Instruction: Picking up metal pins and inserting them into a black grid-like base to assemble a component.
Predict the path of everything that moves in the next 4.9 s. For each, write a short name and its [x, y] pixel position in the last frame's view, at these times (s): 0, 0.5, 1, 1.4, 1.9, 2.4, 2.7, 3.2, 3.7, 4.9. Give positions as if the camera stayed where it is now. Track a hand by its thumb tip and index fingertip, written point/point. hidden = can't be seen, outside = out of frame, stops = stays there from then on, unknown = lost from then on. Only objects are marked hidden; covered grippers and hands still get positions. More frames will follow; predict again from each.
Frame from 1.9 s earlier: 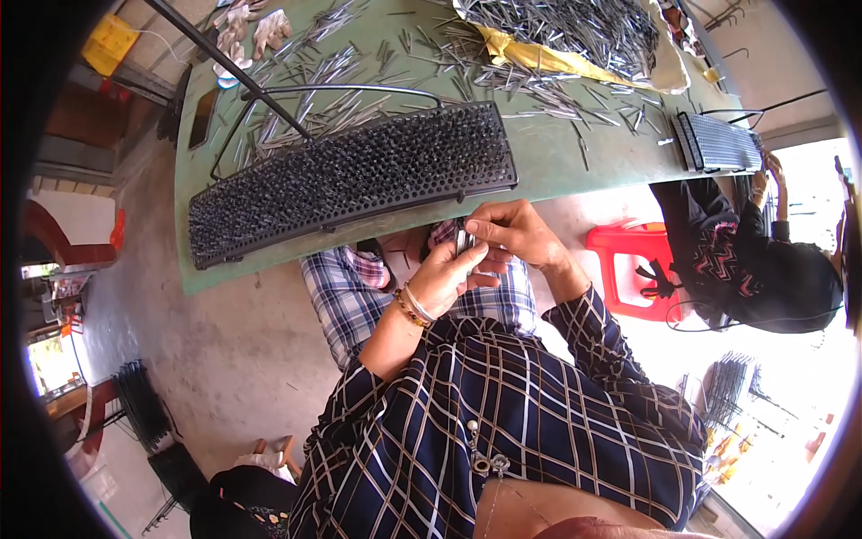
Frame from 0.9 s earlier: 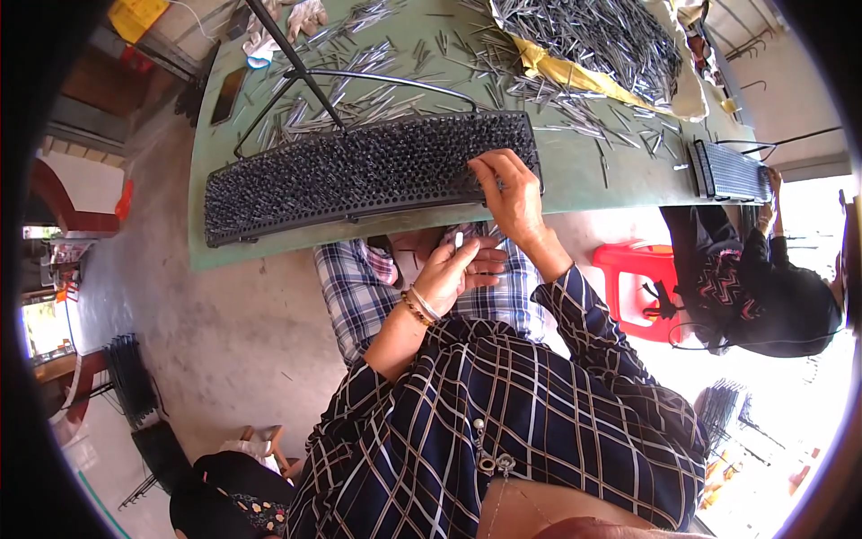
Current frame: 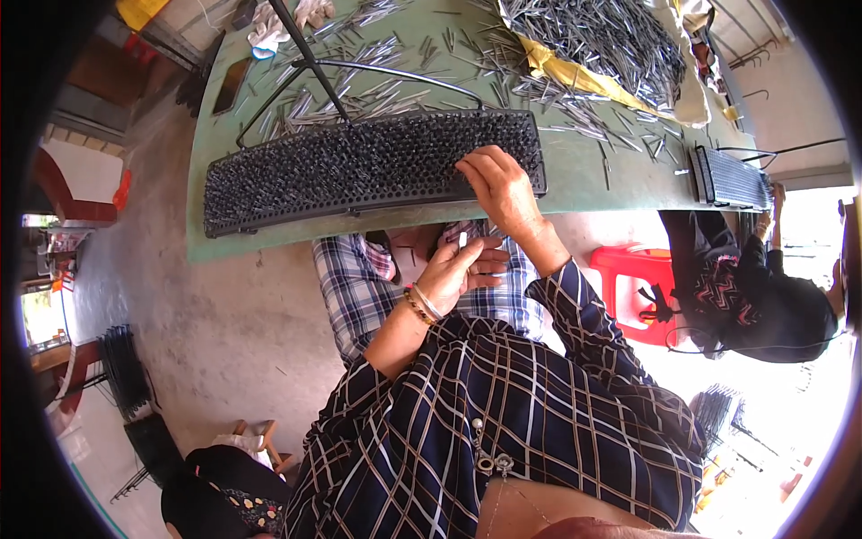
small bunch of metal pins: [462, 240] [465, 242] [464, 239] [464, 237] [482, 228] [484, 229] hidden hidden hidden hidden
right hand: [466, 174]/[464, 164] [466, 176]/[465, 163] [465, 183]/[462, 170] [467, 201]/[469, 189] [486, 219]/[488, 220] [489, 220]/[491, 217] [505, 178]/[510, 172] [496, 173]/[498, 169] [495, 175]/[498, 169] [503, 169]/[500, 153]

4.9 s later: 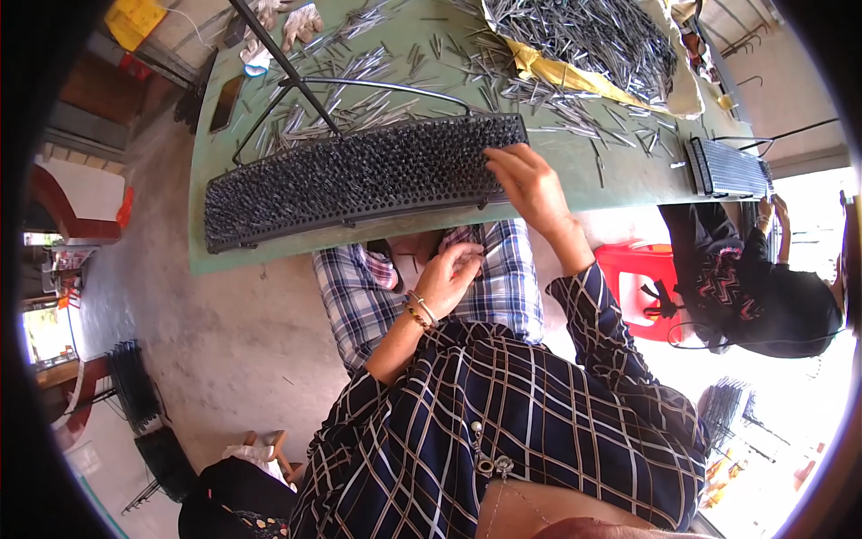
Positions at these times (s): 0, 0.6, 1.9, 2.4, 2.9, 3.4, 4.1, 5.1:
handful of metal pins: hidden hidden hidden [631, 62] [608, 55] [543, 65] [559, 74] [543, 101]
left hand: [478, 261]/[482, 251] [478, 174]/[481, 162] [489, 132]/[490, 125] [464, 138]/[468, 134] [561, 69]/[561, 76] [533, 55]/[549, 63] [554, 57]/[563, 69] [519, 68]/[533, 73]
right hand: [493, 173]/[490, 158] [592, 158]/[602, 157] [613, 72]/[619, 72] [620, 65]/[624, 73] [604, 49]/[596, 55] [551, 70]/[554, 50] [596, 84]/[564, 71] [578, 138]/[575, 130]

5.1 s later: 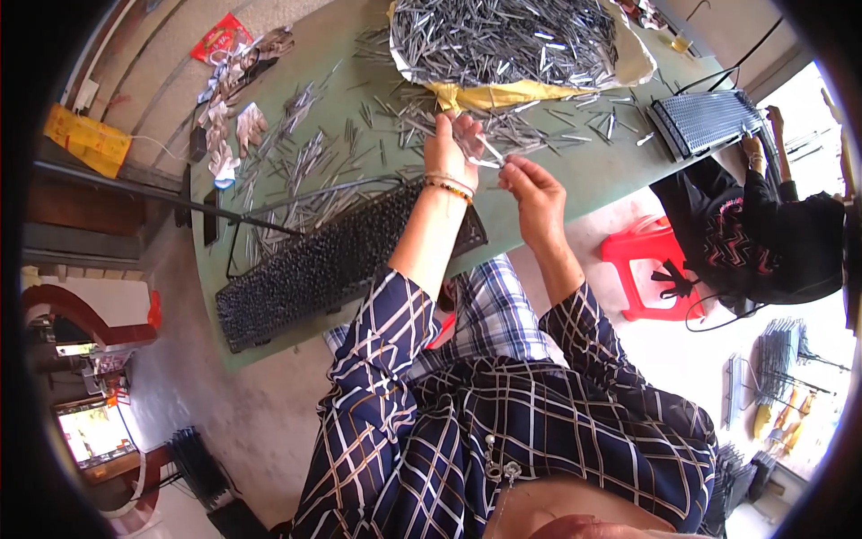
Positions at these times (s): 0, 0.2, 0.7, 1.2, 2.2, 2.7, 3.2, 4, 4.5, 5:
handful of metal pins: [470, 140] [453, 158] [429, 193] [458, 209] [440, 279] [435, 294] [449, 297] stops
left hand: [436, 117]/[451, 115] [436, 133]/[452, 133] [427, 178]/[448, 176] [443, 182]/[458, 181] [442, 287]/[462, 283] [434, 296]/[455, 294] [449, 297]/[466, 293] [448, 301]/[462, 295] [454, 307]/[465, 297] [454, 304]/[467, 295]
right hand: [511, 168]/[508, 159] [527, 162]/[523, 154] [465, 218]/[463, 204] [507, 211]/[498, 191] [458, 228]/[457, 216] [437, 246]/[431, 233] [444, 251]/[444, 252] [450, 228]/[444, 220] [449, 235]/[442, 225] [448, 247]/[437, 236]

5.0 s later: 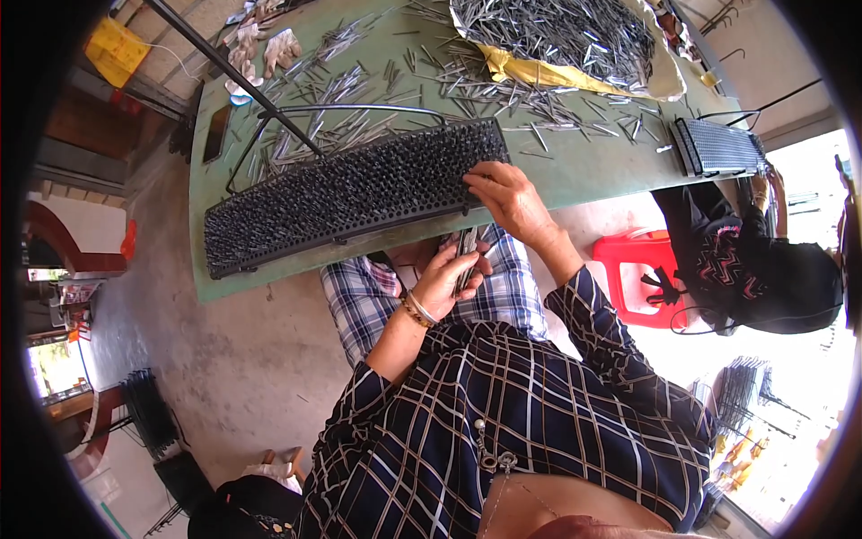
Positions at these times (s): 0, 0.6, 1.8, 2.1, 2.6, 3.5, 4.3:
handful of metal pins: [467, 251] [477, 240] [475, 243] [481, 247] [478, 247] [491, 240] [494, 234]
left hand: [474, 254]/[487, 248] [484, 246]/[494, 240] [483, 249]/[494, 245] [491, 258]/[500, 252] [488, 253]/[500, 245] [490, 236]/[506, 240] [494, 237]/[497, 242]
right hand: [480, 194]/[472, 181] [489, 212]/[488, 220] [491, 183]/[494, 176] [496, 183]/[495, 173] [491, 195]/[491, 186] [519, 194]/[512, 199] [506, 213]/[500, 216]

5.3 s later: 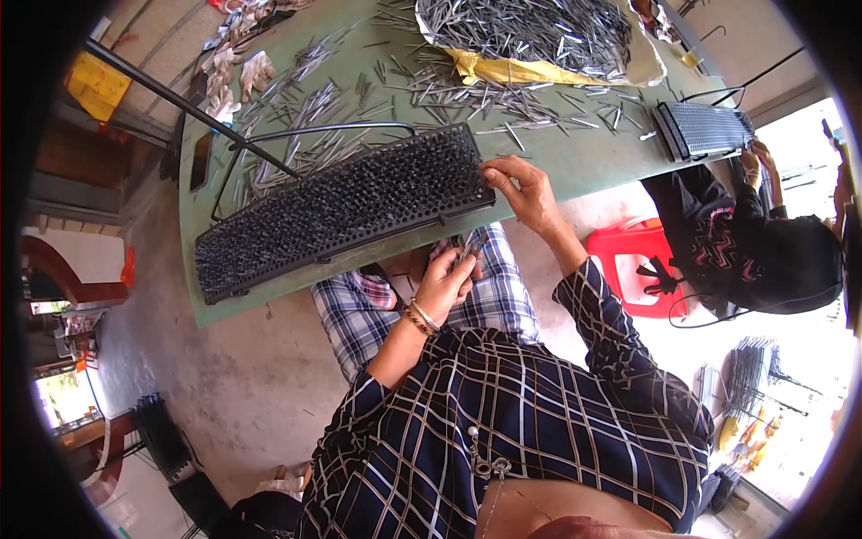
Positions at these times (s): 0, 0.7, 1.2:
right hand: [490, 177]/[485, 169] [485, 193]/[479, 180] [484, 221]/[481, 211]

